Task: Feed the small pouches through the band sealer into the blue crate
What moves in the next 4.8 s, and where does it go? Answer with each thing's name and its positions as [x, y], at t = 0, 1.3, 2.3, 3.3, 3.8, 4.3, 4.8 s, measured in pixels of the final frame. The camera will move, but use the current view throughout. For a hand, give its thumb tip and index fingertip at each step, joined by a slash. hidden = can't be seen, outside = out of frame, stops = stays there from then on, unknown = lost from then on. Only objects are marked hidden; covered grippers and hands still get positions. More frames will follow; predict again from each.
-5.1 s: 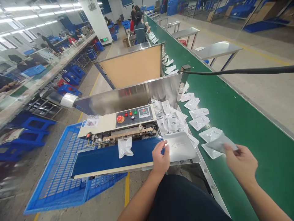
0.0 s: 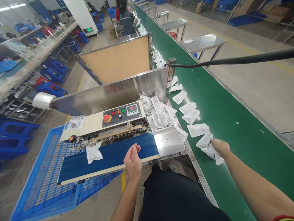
small white pouch: [205, 141] hidden [115, 149] [71, 161] [71, 161] [71, 161] hidden
small white pouch: [198, 130] [198, 130] [198, 130] [138, 140] [116, 143] stops
small white pouch: hidden hidden hidden [222, 173] [221, 169] [221, 165] [161, 139]
small white pouch: hidden hidden hidden [212, 155] [212, 155] [213, 152] [170, 149]
left hand: [134, 146]/[136, 144] [141, 145]/[141, 141] [134, 143]/[134, 141] [128, 137]/[129, 137] [123, 138]/[126, 136] [135, 144]/[137, 143] [161, 139]/[161, 133]

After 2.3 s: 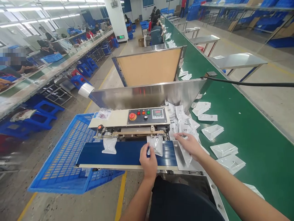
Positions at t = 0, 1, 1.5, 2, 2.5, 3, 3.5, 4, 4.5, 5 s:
small white pouch: [155, 145] [128, 144] [128, 144] [128, 144] hidden hidden hidden hidden hidden hidden
small white pouch: [186, 153] [159, 143] [138, 140] [138, 140] [138, 140] [138, 140] hidden hidden hidden hidden
small white pouch: hidden [263, 210] [258, 205] [254, 200] [193, 148] [179, 145] [159, 144] [138, 145] stops
small white pouch: hidden [245, 184] [245, 184] [244, 181] [197, 162] [197, 162] [197, 162] [176, 149] [173, 145] [147, 145]
left hand: [155, 146]/[154, 143] [148, 138]/[148, 139] [146, 137]/[147, 136] [156, 147]/[156, 146] [188, 149]/[186, 142] [173, 141]/[174, 148] [151, 140]/[151, 141] [171, 143]/[174, 141] [167, 138]/[169, 144] [165, 151]/[163, 147]
right hand: [171, 134]/[174, 137] [185, 140]/[184, 144] unknown

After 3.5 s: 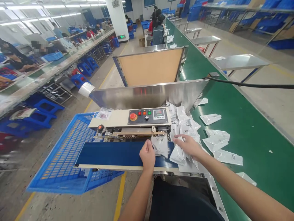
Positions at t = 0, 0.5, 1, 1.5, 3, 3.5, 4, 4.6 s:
small white pouch: [160, 145] [138, 146] [138, 146] [138, 146] hidden hidden hidden hidden
small white pouch: [178, 155] [177, 150] [173, 147] [147, 146] [147, 146] hidden hidden hidden
small white pouch: hidden [188, 164] [188, 164] hidden [145, 141] [128, 143] stops
small white pouch: hidden hidden hidden hidden outside outside outside [189, 147]
small white pouch: hidden hidden hidden hidden outside outside [261, 213] [206, 163]
left hand: [152, 141]/[151, 142] [172, 145]/[175, 143] [167, 139]/[169, 145] [165, 152]/[163, 148] [139, 143]/[138, 141] [156, 137]/[155, 136] [161, 139]/[161, 139] [188, 144]/[189, 146]
right hand: [171, 139]/[173, 138] [178, 145]/[182, 148] [172, 139]/[182, 139] unknown

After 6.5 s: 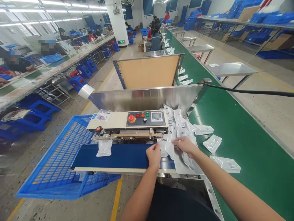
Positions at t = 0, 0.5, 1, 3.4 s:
small white pouch: [166, 147] [142, 149] [142, 149] hidden
small white pouch: [187, 160] [172, 150] [175, 150] [100, 147]
left hand: [160, 141]/[162, 145] [171, 154]/[173, 151] [170, 145]/[167, 155] [158, 157]/[156, 155]
right hand: [170, 141]/[175, 143] [175, 139]/[171, 137] [179, 144]/[180, 150] [247, 191]/[249, 196]

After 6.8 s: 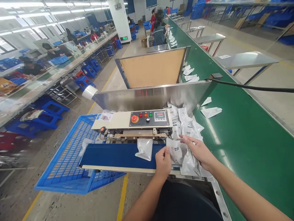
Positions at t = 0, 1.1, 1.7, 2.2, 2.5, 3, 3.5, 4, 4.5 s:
small white pouch: [175, 150] [102, 144] [102, 144] [102, 144] [102, 144] [102, 144] hidden hidden hidden
small white pouch: [189, 163] [177, 155] [182, 154] [167, 147] [153, 148] [153, 148] [153, 148] [153, 148] hidden
small white pouch: hidden hidden hidden [189, 160] [189, 160] [184, 150] [173, 147] [147, 147] [147, 147]
small white pouch: hidden hidden hidden hidden hidden hidden [189, 134] [187, 133] [186, 148]
left hand: [169, 146]/[175, 154] [173, 155]/[171, 149] [176, 147]/[177, 145] [162, 141]/[162, 142] [166, 154]/[165, 150] [176, 147]/[178, 145] [166, 142]/[167, 145] [172, 149]/[171, 143] [179, 146]/[182, 148]
right hand: [180, 138]/[177, 139] [171, 139]/[172, 145] [181, 146]/[183, 150] [173, 140]/[177, 144] [174, 143]/[175, 142] [183, 146]/[182, 146] [176, 140]/[178, 145] [187, 134]/[194, 141] [191, 149]/[188, 146]

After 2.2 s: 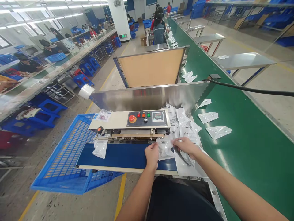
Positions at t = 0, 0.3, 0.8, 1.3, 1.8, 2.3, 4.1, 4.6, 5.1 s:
small white pouch: [165, 148] [150, 148] [150, 148] [150, 148] [150, 148] hidden hidden hidden hidden
small white pouch: [185, 158] [185, 158] [181, 152] [171, 148] [144, 148] [144, 148] hidden hidden hidden
small white pouch: hidden hidden hidden [187, 134] [184, 134] [183, 149] [126, 144] stops
small white pouch: [219, 132] [219, 132] [219, 132] [219, 132] [219, 132] [219, 132] [230, 160] [222, 159] [225, 154]
left hand: [159, 141]/[159, 143] [163, 155]/[162, 151] [174, 147]/[175, 146] [164, 143]/[165, 145] [169, 150]/[168, 144] [177, 147]/[179, 148] [134, 167]/[133, 166] [127, 172]/[127, 172] [132, 162]/[132, 162]
right hand: [171, 141]/[174, 145] [171, 144]/[173, 143] [181, 147]/[179, 147] [174, 141]/[176, 145] [185, 135]/[191, 141] [188, 150]/[185, 147] [232, 148]/[232, 151] [224, 149]/[228, 152] [225, 141]/[231, 147]

